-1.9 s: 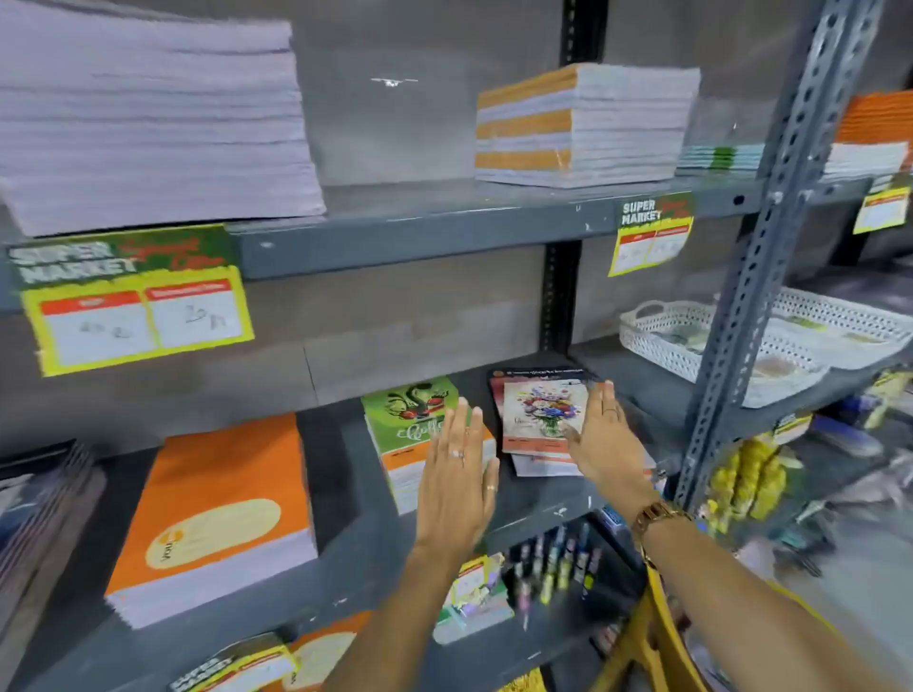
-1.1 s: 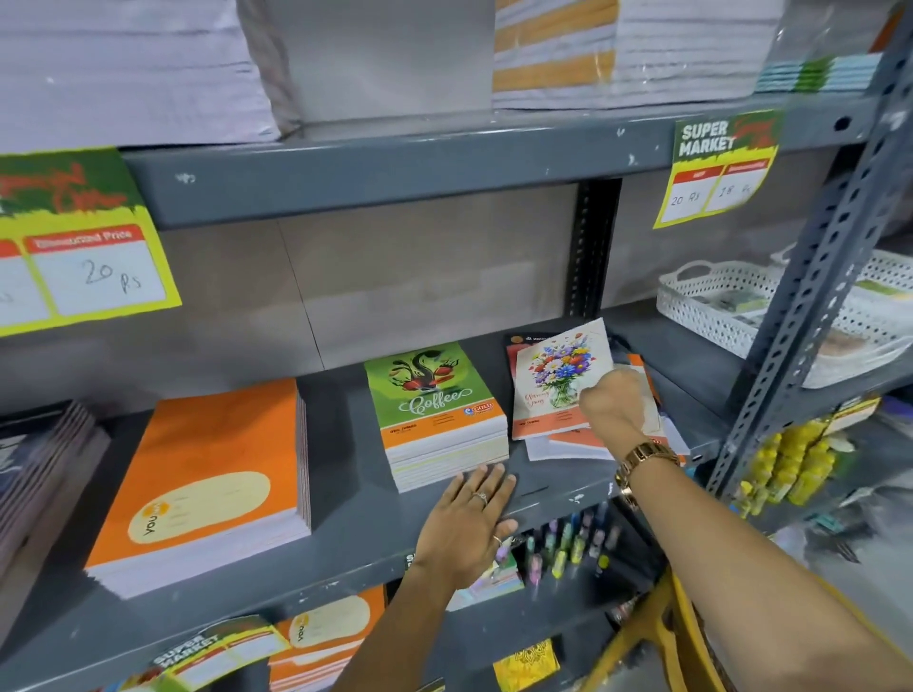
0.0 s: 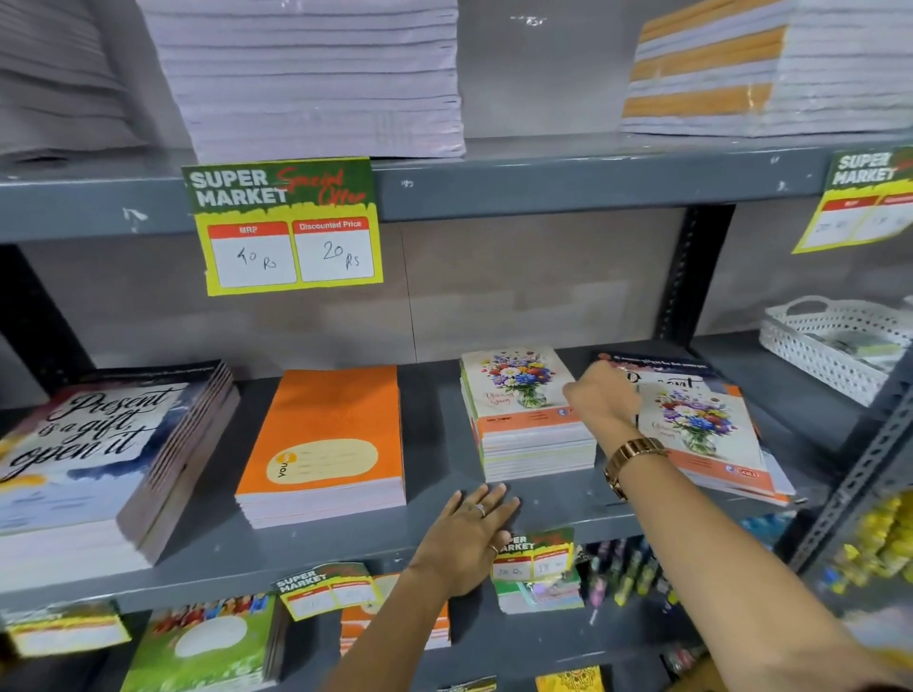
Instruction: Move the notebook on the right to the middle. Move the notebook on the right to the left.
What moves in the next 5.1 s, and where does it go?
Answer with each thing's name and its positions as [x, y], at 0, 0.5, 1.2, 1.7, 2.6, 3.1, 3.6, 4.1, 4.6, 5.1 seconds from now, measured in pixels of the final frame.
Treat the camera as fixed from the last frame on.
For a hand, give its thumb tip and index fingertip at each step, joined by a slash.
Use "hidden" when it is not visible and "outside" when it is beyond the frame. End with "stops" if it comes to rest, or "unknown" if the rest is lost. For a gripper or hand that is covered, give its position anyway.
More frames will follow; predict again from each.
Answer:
floral bouquet notebook: [699, 429] [691, 423] [689, 415] [693, 349] [526, 385] stops
"Present is a gift" notebook: [668, 399] [668, 399] [668, 399] [668, 399] [668, 399] [708, 414] [731, 413] [740, 389] [562, 350] [259, 381]
left hand: [505, 525]/[516, 487] [580, 514]/[580, 476] [607, 514]/[609, 474] [578, 519]/[582, 477] [523, 523]/[524, 486] [621, 490]/[609, 464] [635, 453]/[620, 455] [632, 431]/[642, 432] [476, 398]/[485, 395] [183, 448]/[200, 441]
right hand: [576, 388]/[586, 385] [693, 434]/[739, 440] [696, 446]/[765, 441] [758, 344]/[776, 343] [594, 369]/[615, 371] [741, 448]/[761, 456] [745, 460]/[781, 459] [799, 418]/[802, 418] [652, 378]/[655, 371] [373, 402]/[378, 396]

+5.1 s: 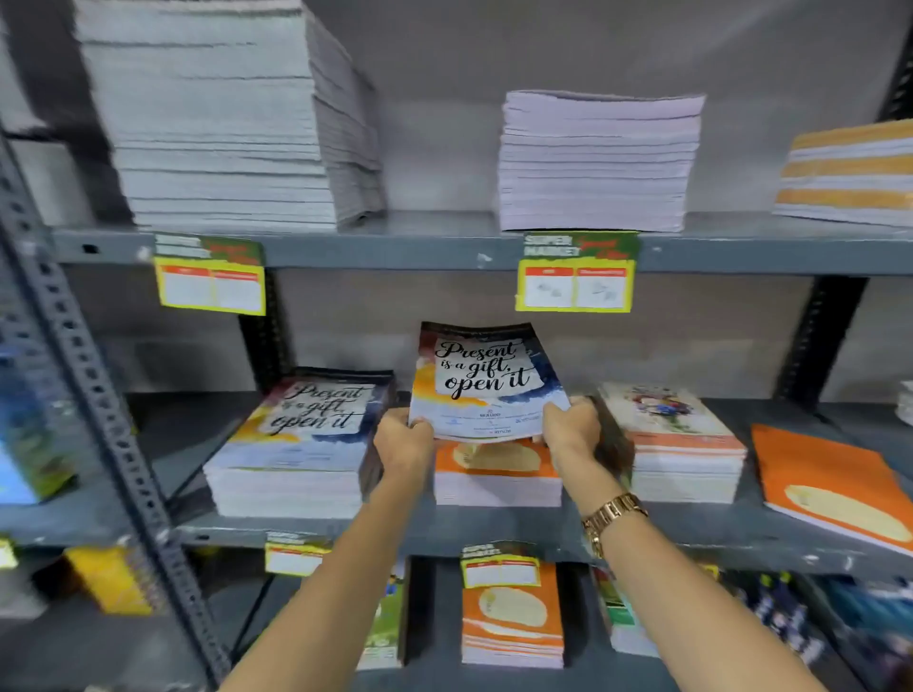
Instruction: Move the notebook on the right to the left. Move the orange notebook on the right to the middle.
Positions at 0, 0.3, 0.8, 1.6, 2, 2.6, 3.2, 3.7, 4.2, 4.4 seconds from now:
"Present is a gift" notebook: [485, 380] [378, 387] [310, 416] stops
orange notebook with cream oval label: [835, 485] [835, 485] [835, 485] [835, 485] [835, 485] [835, 485] [829, 480] [874, 465] [752, 406] [661, 393]
left hand: [414, 425]/[426, 422] [297, 435]/[303, 428] [215, 447]/[219, 448] [368, 395]/[359, 395] [555, 393]/[548, 394] [793, 467]/[784, 450] [790, 492]/[769, 489] [805, 475]/[812, 467] [686, 433]/[689, 422] [601, 422]/[608, 415]
right hand: [553, 410]/[552, 407] [440, 423]/[442, 421] [342, 450]/[358, 447] [499, 416]/[495, 419] [678, 446]/[688, 421] [892, 520]/outside [875, 534]/[907, 549] outside [826, 454]/[822, 441] [724, 433]/[720, 419]

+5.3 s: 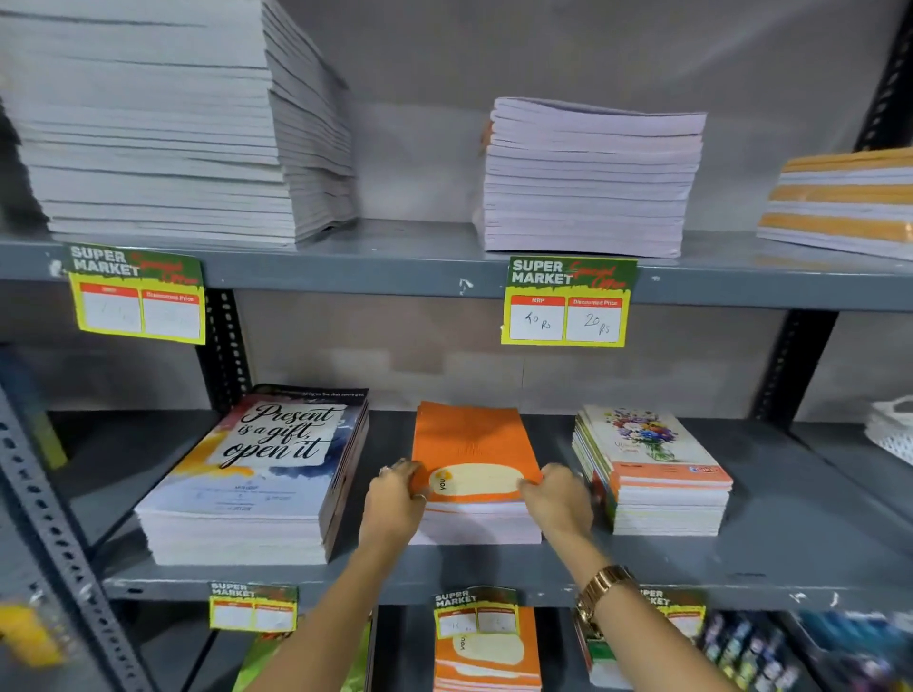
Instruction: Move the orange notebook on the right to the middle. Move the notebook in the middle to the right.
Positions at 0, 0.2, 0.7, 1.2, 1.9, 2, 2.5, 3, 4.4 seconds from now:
left hand: [420, 492]/[421, 466] [436, 507]/[440, 468] [427, 511]/[434, 479] [422, 510]/[433, 483] [431, 510]/[427, 486] [431, 509]/[427, 486] [471, 514]/[455, 477] [583, 496]/[566, 459] [620, 483]/[614, 459]
right hand: [522, 481]/[537, 485] [517, 484]/[521, 457] [514, 509]/[507, 481] [522, 507]/[506, 477] [532, 514]/[506, 475] [533, 515]/[506, 476] [574, 494]/[575, 459] [708, 486]/[696, 450] [717, 495]/[703, 467]

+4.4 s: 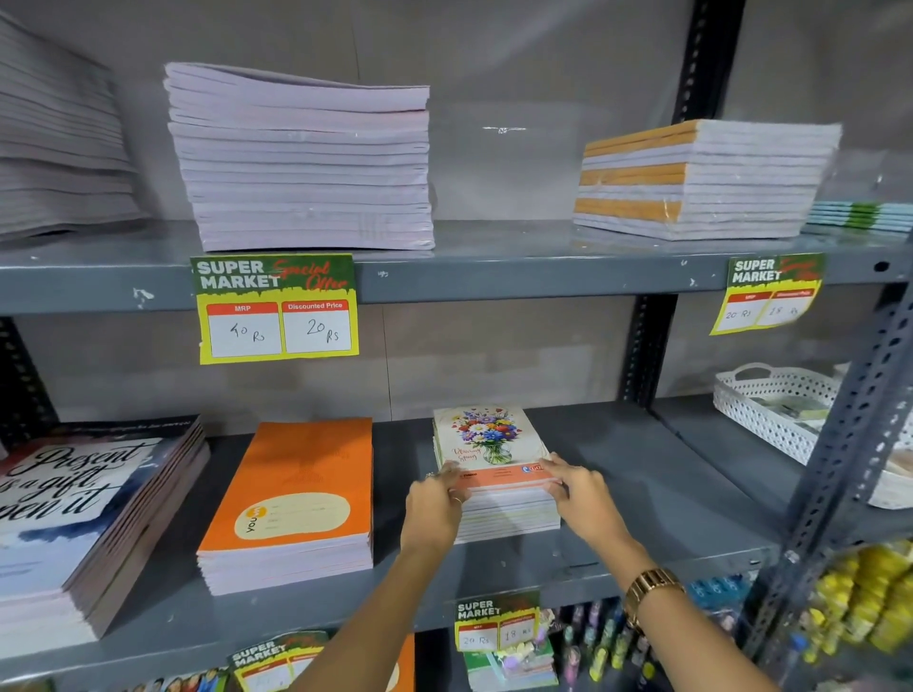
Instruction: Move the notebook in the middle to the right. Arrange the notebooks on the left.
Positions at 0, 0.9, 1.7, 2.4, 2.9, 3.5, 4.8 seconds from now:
left hand: [455, 489]/[454, 463] [451, 494]/[457, 467] [450, 493]/[458, 470] [238, 498]/[233, 443] outside outside outside
right hand: [553, 488]/[544, 460] [562, 489]/[545, 460] [551, 486]/[542, 466] [355, 501]/[365, 455] [80, 573]/[105, 504] [20, 581]/[45, 529] [40, 574]/[51, 526]

